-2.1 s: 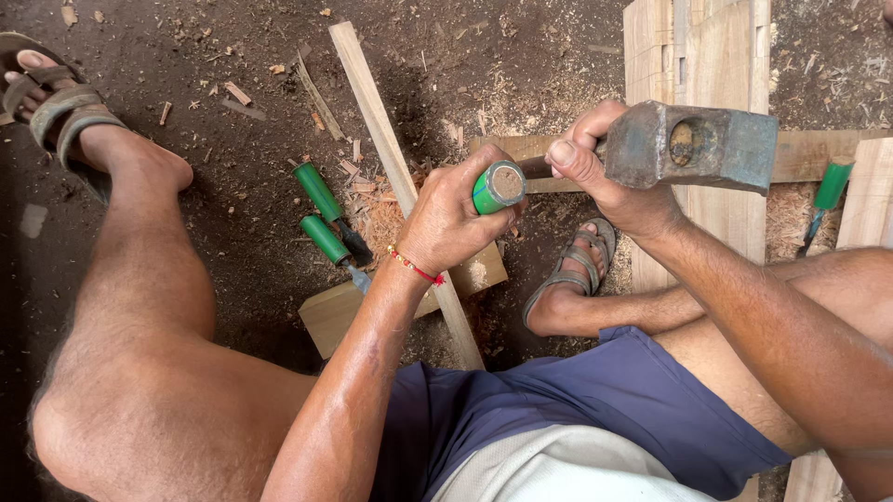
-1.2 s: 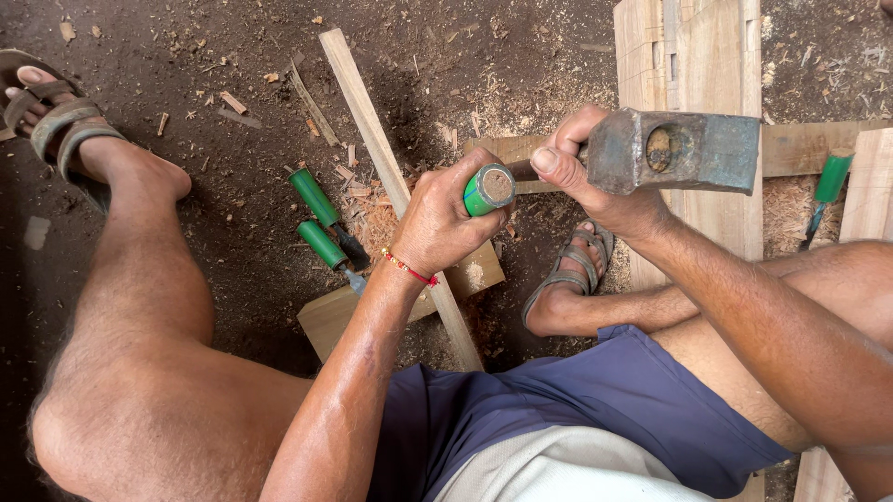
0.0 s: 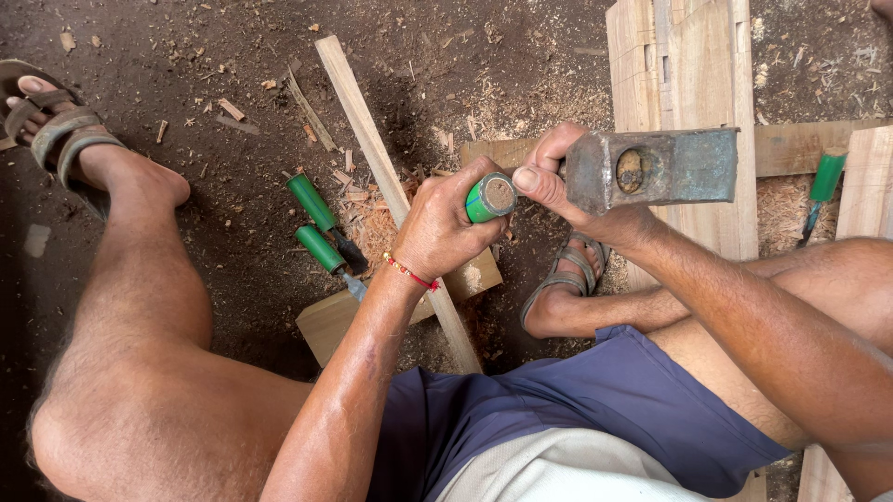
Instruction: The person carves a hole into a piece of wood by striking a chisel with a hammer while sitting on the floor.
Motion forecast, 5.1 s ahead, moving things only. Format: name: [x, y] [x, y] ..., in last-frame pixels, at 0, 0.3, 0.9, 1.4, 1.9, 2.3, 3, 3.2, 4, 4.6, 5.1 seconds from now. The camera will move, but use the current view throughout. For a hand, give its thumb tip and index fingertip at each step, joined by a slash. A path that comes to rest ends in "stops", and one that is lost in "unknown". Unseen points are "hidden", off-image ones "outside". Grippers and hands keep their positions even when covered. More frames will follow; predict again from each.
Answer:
green-handled chisel: [488, 199] [489, 201] [474, 215] [432, 230] hidden hidden [408, 212] [401, 199] [449, 223] [314, 256] [315, 266]
iron hammer with long dark handle: [619, 172] [617, 175] [649, 190] [553, 194] [531, 205] [513, 224] [581, 154] [606, 122] [627, 104] [633, 107] [642, 97]
left hand: [503, 220]/[500, 191] [504, 219]/[502, 192] [492, 236]/[489, 205] [464, 246]/[469, 195] [468, 250]/[474, 201] [444, 232]/[440, 188] [434, 232]/[433, 218] [426, 218]/[424, 208] [481, 216]/[458, 212] [317, 229]/[296, 237] [318, 261]/[292, 261]
right hand: [520, 177]/[545, 178] [516, 182]/[542, 181] [542, 202]/[556, 164] [517, 232]/[506, 210] [503, 215]/[491, 211] [486, 240]/[479, 230] [492, 181]/[514, 173] [535, 140]/[530, 138] [555, 141]/[563, 142] [545, 140]/[556, 134] [557, 137]/[572, 133]

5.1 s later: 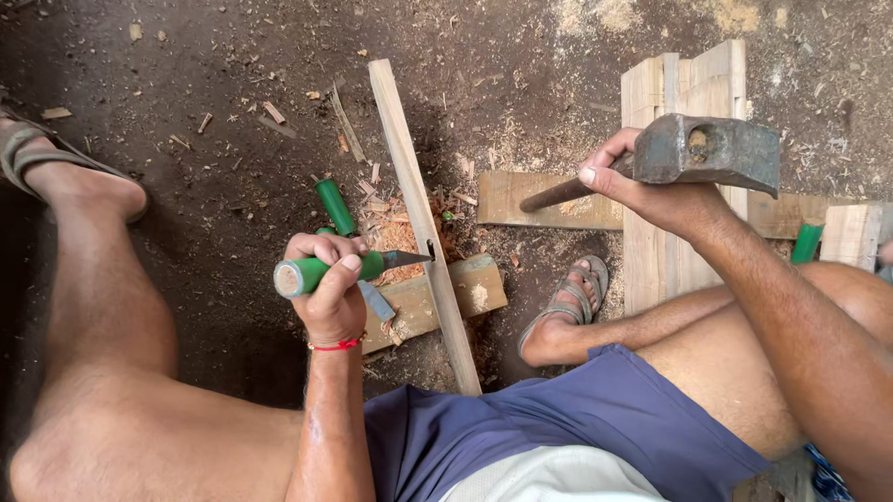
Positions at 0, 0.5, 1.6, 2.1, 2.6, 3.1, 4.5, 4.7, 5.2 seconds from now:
green-handled chisel: [349, 268] [355, 265] [357, 274] [362, 278] [355, 278] [407, 278] hidden hidden hidden
iron hammer with long dark handle: [664, 156] [667, 160] [667, 166] [644, 185] [375, 251] [428, 246] [518, 267] [542, 292] [505, 256]
left hand: [353, 263]/[328, 261] [353, 263]/[331, 256] [348, 269]/[327, 266] [367, 272]/[349, 269] [391, 266]/[367, 235] [435, 260]/[397, 220] [451, 263]/[437, 236] [446, 254]/[447, 239] [459, 242]/[453, 234]
right hand: [584, 180]/[597, 177] [584, 182]/[596, 181] [585, 187]/[598, 186] [548, 207]/[569, 207] [392, 243]/[374, 227] [463, 225]/[433, 212] [501, 252]/[491, 238] [517, 289]/[522, 263] [516, 264]/[494, 237]

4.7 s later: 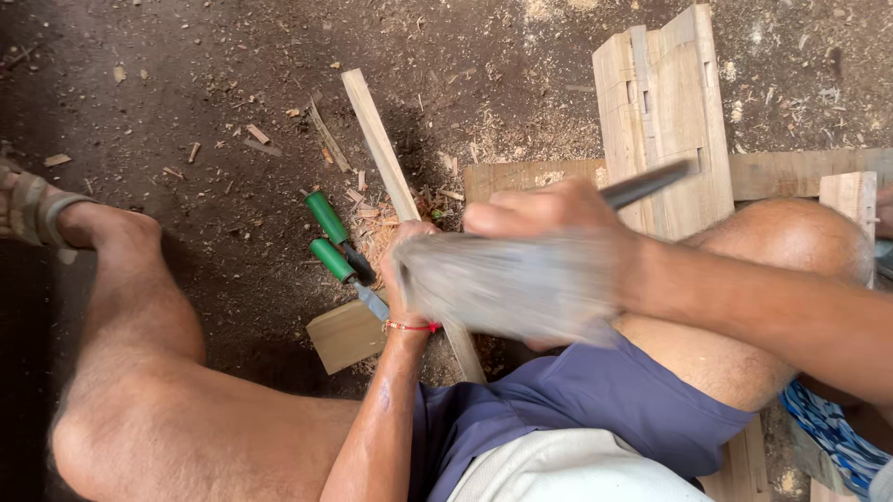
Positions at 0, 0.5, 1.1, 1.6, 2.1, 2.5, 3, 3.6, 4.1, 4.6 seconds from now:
green-handled chisel: hidden hidden [400, 194] [385, 176] [454, 321] [457, 324] [460, 314] [459, 311] [467, 301] [445, 305]
iron hammer with long dark handle: [516, 265] [484, 237] [550, 211] [621, 196] [626, 179] [626, 173] [622, 171] [623, 174] [620, 176] [605, 196]
left hand: [433, 244]/[433, 230] [446, 232]/[439, 226] [437, 187]/[420, 189] [409, 209]/[398, 154] [483, 347]/[481, 324] [490, 352]/[486, 328] [491, 337]/[486, 313] [488, 336]/[485, 311] [498, 319]/[496, 294] [478, 334]/[469, 308]
right hand: [493, 265]/[495, 240] [496, 244]/[471, 219] [510, 227]/[524, 214] [543, 197]/[564, 200] [553, 180]/[571, 183] [549, 177]/[568, 180] [548, 174]/[565, 178] [547, 178]/[565, 181] [546, 180]/[566, 187] [529, 200]/[548, 202]

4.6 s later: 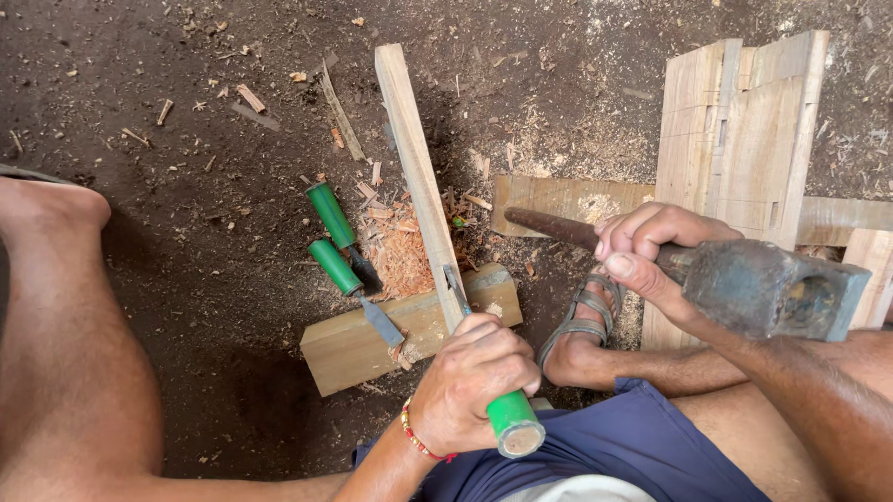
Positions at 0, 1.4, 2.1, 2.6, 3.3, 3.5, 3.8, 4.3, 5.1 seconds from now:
green-handled chisel: [494, 376] [514, 355] [485, 311] [480, 296] [498, 294] [493, 289] [491, 298] [496, 315] [440, 259]
iron hammer with long dark handle: [726, 276] [659, 417] [656, 307] [643, 295] outside [718, 345] outside [854, 320] [741, 260]
left hand: [534, 418]/[526, 387] [552, 386]/[545, 351] [515, 339]/[537, 302] [510, 332]/[526, 304] [505, 324]/[518, 299] [518, 323]/[527, 287] [503, 326]/[515, 298] [503, 327]/[521, 297] [514, 262]/[490, 256]
right hand: [615, 260]/[640, 265] [609, 395]/[612, 359] [609, 323]/[615, 283] [608, 343]/[598, 310] [748, 304]/[778, 294] [613, 318]/[603, 289] [719, 329]/[750, 280] [704, 341]/[717, 304] [619, 253]/[630, 229]

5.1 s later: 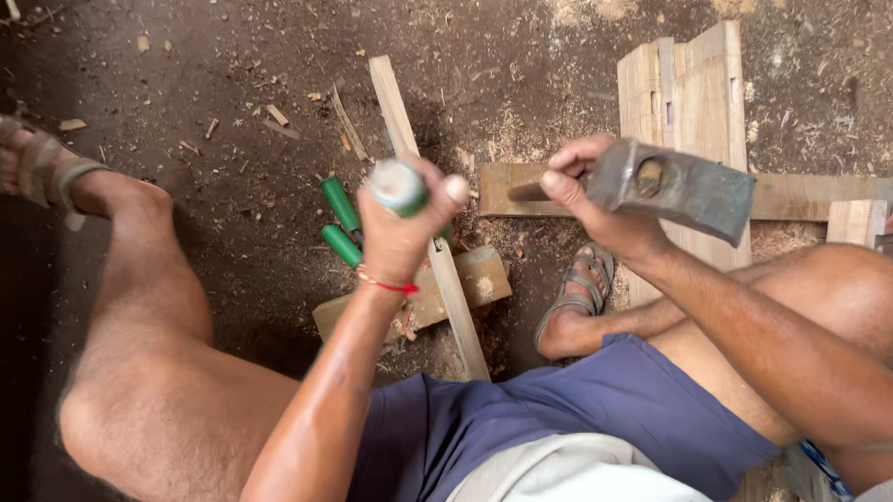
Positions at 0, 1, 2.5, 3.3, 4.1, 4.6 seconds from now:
green-handled chisel: [402, 192] [470, 313] [472, 309] [465, 308] stops
iron hammer with long dark handle: [639, 185] [647, 156] [642, 164] [616, 200] [567, 321] [566, 337]
left hand: [458, 193]/[442, 191] [492, 345]/[496, 320] [492, 335]/[496, 315] [491, 335]/[485, 315] [489, 331]/[487, 309] [488, 327]/[488, 303]
right hand: [546, 188]/[555, 171] [571, 159]/[581, 147] [565, 167]/[575, 158] [535, 197]/[545, 183] [544, 332]/[539, 298] [556, 321]/[550, 294]

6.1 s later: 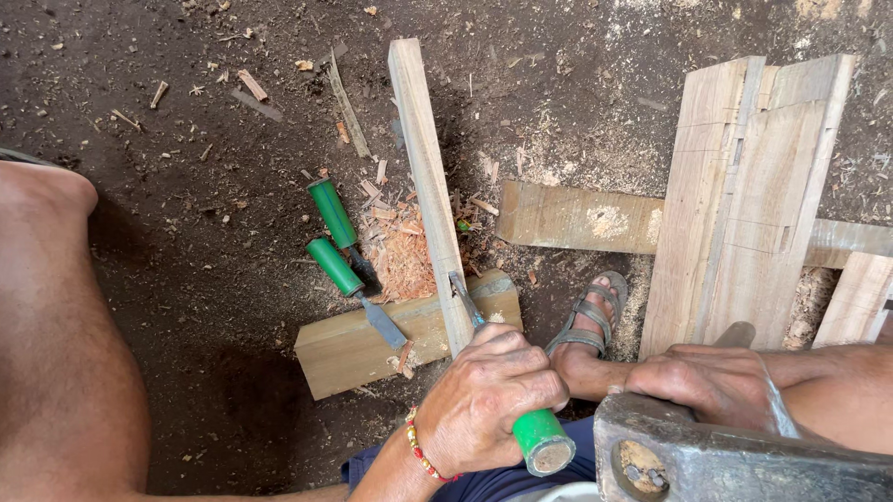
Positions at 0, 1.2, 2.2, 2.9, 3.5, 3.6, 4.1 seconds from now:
green-handled chisel: [512, 390] [522, 381] [516, 382] [520, 383] [510, 371] [503, 373] [458, 346]
iron hammer with long dark handle: [691, 446] [687, 449] [689, 446] [668, 449] [628, 432] [622, 423] [579, 359]
left hand: [547, 436]/[553, 409] [557, 421]/[556, 394] [553, 417]/[551, 393] [548, 421]/[555, 394] [540, 405]/[534, 375] [537, 396]/[528, 370] [486, 358]/[483, 340]
right hand: [647, 440]/[617, 382] [647, 426]/[634, 381] [643, 432]/[629, 385] [627, 439]/[630, 400] [601, 417]/[607, 380] [595, 401]/[600, 374] [541, 350]/[545, 343]

